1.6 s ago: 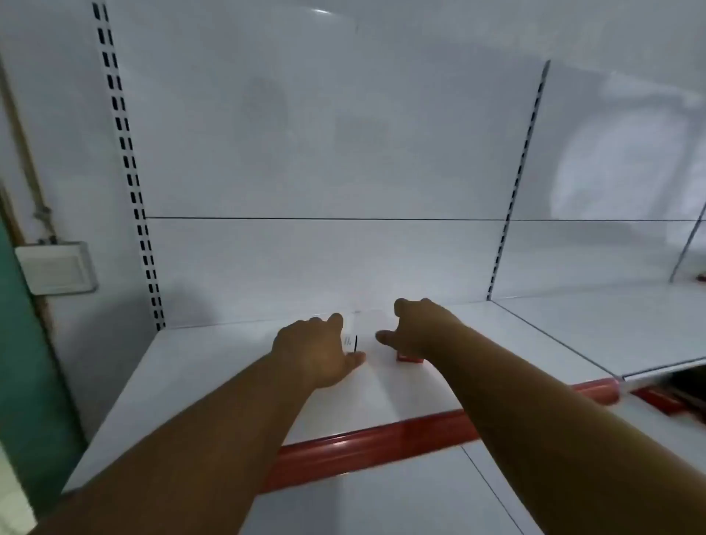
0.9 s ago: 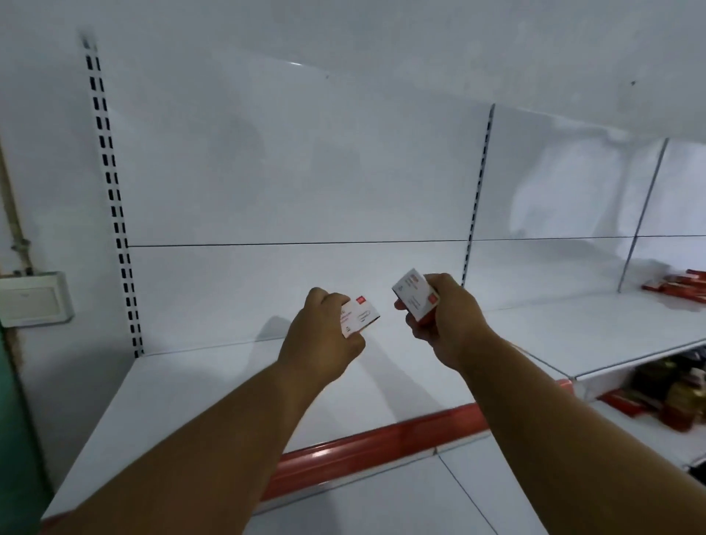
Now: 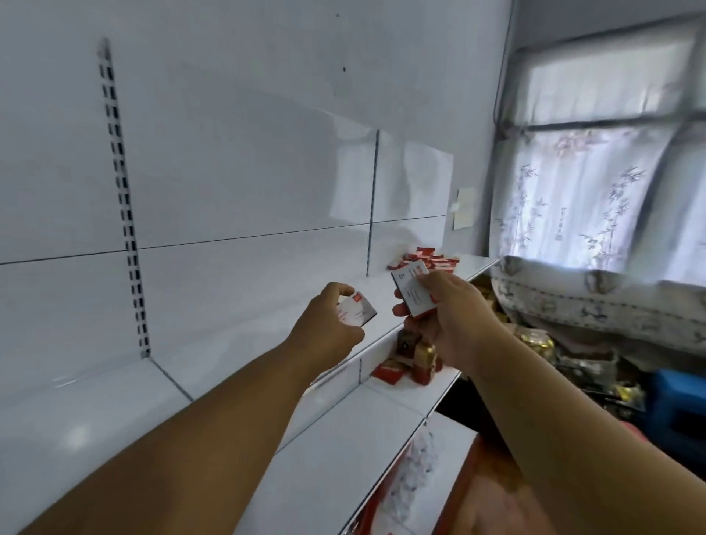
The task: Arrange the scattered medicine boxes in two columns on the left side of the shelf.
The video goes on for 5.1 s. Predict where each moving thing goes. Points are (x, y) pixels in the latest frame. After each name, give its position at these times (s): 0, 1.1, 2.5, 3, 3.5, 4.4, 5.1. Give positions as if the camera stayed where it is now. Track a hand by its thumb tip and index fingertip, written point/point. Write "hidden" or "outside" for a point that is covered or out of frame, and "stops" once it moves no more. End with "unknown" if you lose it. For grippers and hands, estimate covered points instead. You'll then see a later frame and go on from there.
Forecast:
white box with red sides: (355, 310) (484, 255) (438, 258) stops
white box with red sides: (414, 288) (507, 243) (439, 253) stops
slim red-bordered box: hidden hidden (436, 244) (425, 247) (435, 225) (448, 244) (451, 250)
slim red-bordered box: hidden hidden (444, 251) (439, 249) (448, 229) (454, 244) (456, 249)
left hand: (359, 331)/(354, 289) (489, 261)/(483, 247) (434, 241)/(430, 240) (426, 248)/(424, 244) (438, 230)/(435, 221) (449, 244)/(448, 242) (450, 245)/(449, 246)
right hand: (421, 278)/(407, 277) (508, 238)/(503, 241) (439, 242)/(439, 243) (440, 252)/(432, 247) (449, 232)/(446, 230) (455, 243)/(454, 244) (453, 245)/(455, 242)

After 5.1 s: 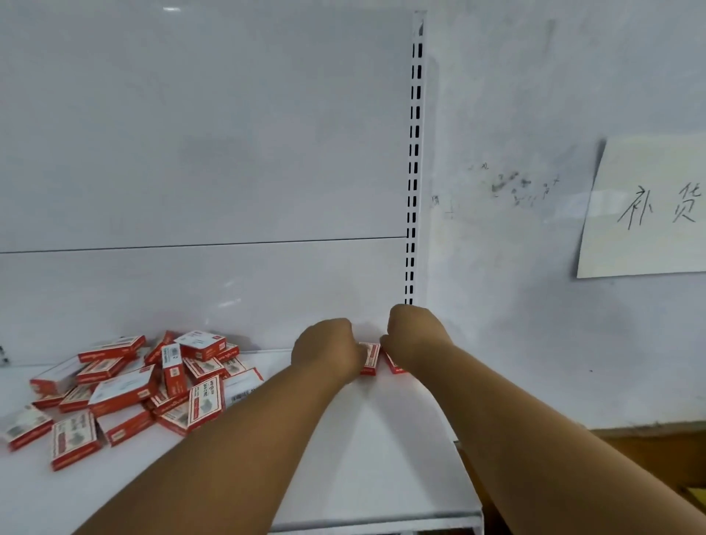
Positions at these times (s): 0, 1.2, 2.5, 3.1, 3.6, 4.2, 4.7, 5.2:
slim red-bordered box: hidden (164, 354) (144, 340) outside (67, 320) (357, 369) (365, 390) (368, 385)
slim red-bordered box: hidden hidden (205, 329) (43, 314) (101, 305) (402, 365) (397, 388) (402, 385)
left hand: (358, 342)/(348, 346) (151, 355)/(163, 369) (121, 336)/(135, 333) outside (42, 320)/(50, 303) (350, 372)/(346, 370) (362, 375)/(349, 368) (187, 339)/(191, 339)
right hand: (394, 342)/(396, 336) (160, 368)/(173, 366) (197, 354)/(208, 331) (28, 323)/(54, 300) (95, 307)/(109, 283) (409, 371)/(413, 354) (406, 378)/(409, 373) (231, 349)/(235, 343)

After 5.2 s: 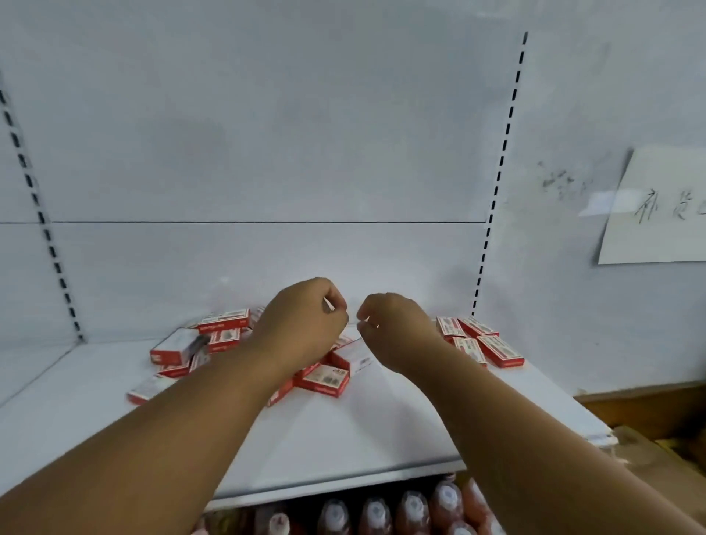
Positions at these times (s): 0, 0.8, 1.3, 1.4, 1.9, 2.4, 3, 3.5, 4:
white box with red sides: (301, 332) (297, 321) (256, 254) (236, 252) (66, 287) (86, 364) (81, 358) (77, 353) (77, 353)
white box with red sides: hidden hidden (318, 254) (304, 245) (111, 282) (98, 337) (112, 353) stops
slim red-bordered box: hidden hidden hidden hidden hidden hidden hidden (217, 318) (187, 281)
left hand: (341, 306)/(346, 306) (302, 318)/(298, 307) (237, 239)/(235, 228) (221, 243)/(221, 229) (43, 285)/(43, 284) (72, 333)/(68, 334) (89, 319)/(90, 323) (206, 314)/(209, 303) (188, 296)/(182, 267)
right hand: (362, 318)/(357, 313) (317, 323)/(320, 307) (319, 277)/(323, 243) (304, 268)/(314, 241) (130, 282)/(138, 287) (112, 327)/(118, 332) (135, 297)/(139, 306) (226, 309)/(230, 306) (206, 336)/(232, 332)

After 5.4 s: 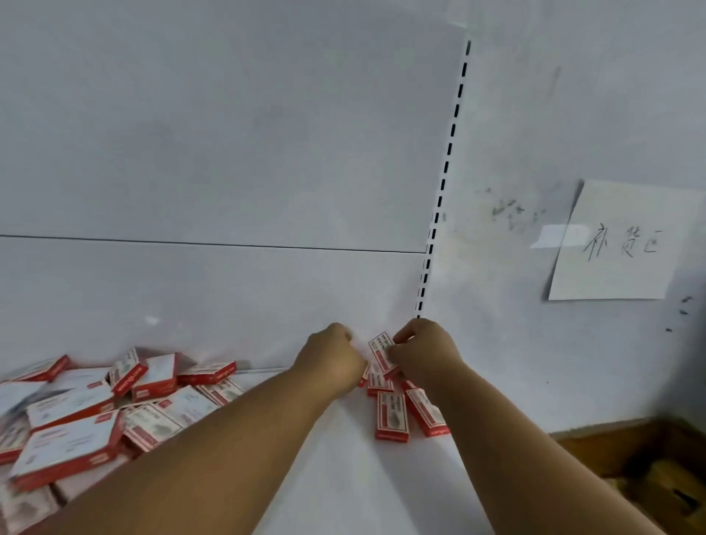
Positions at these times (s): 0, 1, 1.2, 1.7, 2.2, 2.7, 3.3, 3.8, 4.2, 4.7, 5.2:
white box with red sides: (66, 450) (66, 450) (66, 450) (47, 400) outside outside outside outside outside stops
white box with red sides: hidden hidden hidden hidden (89, 407) outside outside hidden hidden hidden outside
slim red-bordered box: (384, 353) (380, 369) stops
slim red-bordered box: hidden hidden hidden hidden hidden hidden hidden hidden hidden (49, 378) (64, 365)
left hand: (358, 358)/(352, 332) (120, 374)/(138, 358) (70, 407)/(94, 370) (47, 426)/(51, 365) outside outside outside outside outside outside outside
right hand: (396, 350)/(396, 344) (180, 365)/(181, 371) (136, 372)/(137, 370) (128, 373)/(118, 384) (53, 423)/(63, 373) outside outside outside outside (54, 375)/(87, 354) (100, 373)/(96, 349)

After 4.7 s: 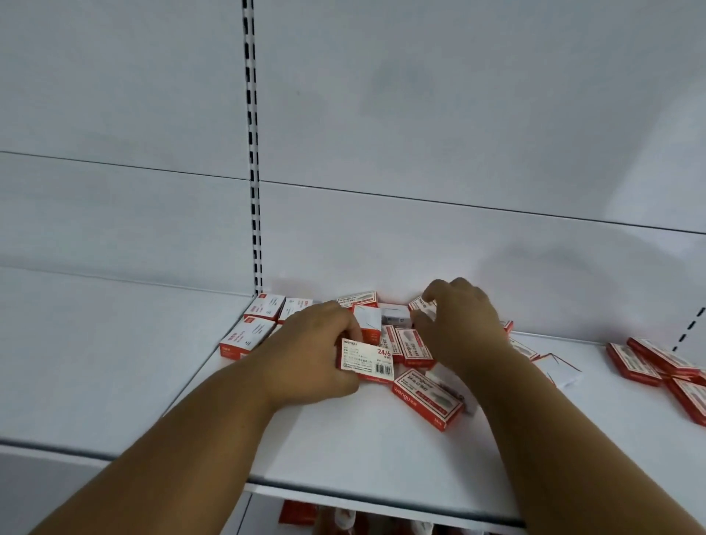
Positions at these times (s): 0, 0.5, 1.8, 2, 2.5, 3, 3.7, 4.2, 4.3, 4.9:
slim red-bordered box: (366, 361) (386, 310) (658, 307) (665, 328) (682, 345) (676, 351) (676, 351) (676, 351) (676, 351) hidden
slim red-bordered box: (424, 308) (432, 300) outside outside outside outside outside outside outside hidden
slim red-bordered box: hidden hidden hidden hidden (493, 364) (493, 364) (498, 364) (499, 366) (510, 365) (689, 348)
slim red-bordered box: hidden hidden hidden hidden (531, 395) (531, 395) (531, 395) (553, 390) (574, 386) outside
left hand: (361, 375)/(363, 345) (383, 330)/(379, 295) (640, 300)/(649, 316) (651, 319)/(653, 334) (674, 337)/(656, 346) (672, 339)/(657, 339) (498, 353)/(498, 341) (507, 386)/(500, 343) (525, 386)/(506, 348) (688, 352)/outside
right hand: (413, 306)/(422, 294) (438, 311)/(434, 291) outside outside (705, 354)/outside (705, 332)/(700, 324) (530, 358)/(527, 347) (546, 398)/(556, 373) (568, 390)/(574, 368) outside

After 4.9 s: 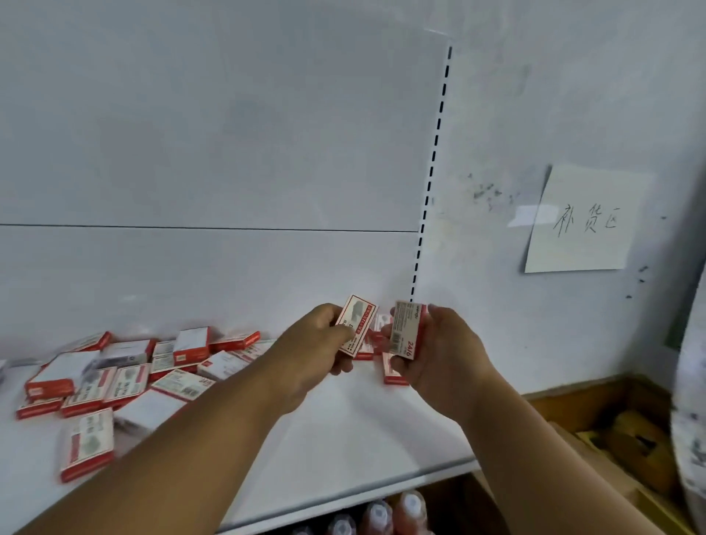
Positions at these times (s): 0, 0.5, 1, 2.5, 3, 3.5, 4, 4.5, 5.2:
slim red-bordered box: (355, 324) (423, 311) (406, 317) hidden (378, 325) stops
slim red-bordered box: (407, 329) (458, 313) (431, 315) (410, 326) stops
white box with red sides: (224, 366) (224, 366) (224, 366) (224, 366) (240, 372) (249, 357) (217, 323) (227, 326) (115, 324)
white box with red sides: hidden (286, 374) (286, 374) hidden (267, 379) (286, 383) (260, 340) (284, 324) (170, 319)
left hand: (346, 329)/(360, 324) (423, 316)/(430, 306) (416, 316)/(405, 295) (321, 355)/(328, 348) (229, 378)/(244, 350) (251, 367)/(241, 336) (233, 331)/(208, 299) (239, 339)/(223, 303) (95, 320)/(84, 330)
right hand: (420, 313)/(389, 314) (463, 308)/(445, 307) (437, 311)/(442, 302) (352, 322)/(348, 320) (265, 370)/(262, 350) (286, 358)/(301, 358) (276, 327)/(263, 307) (302, 311)/(282, 305) (181, 299)/(169, 301)

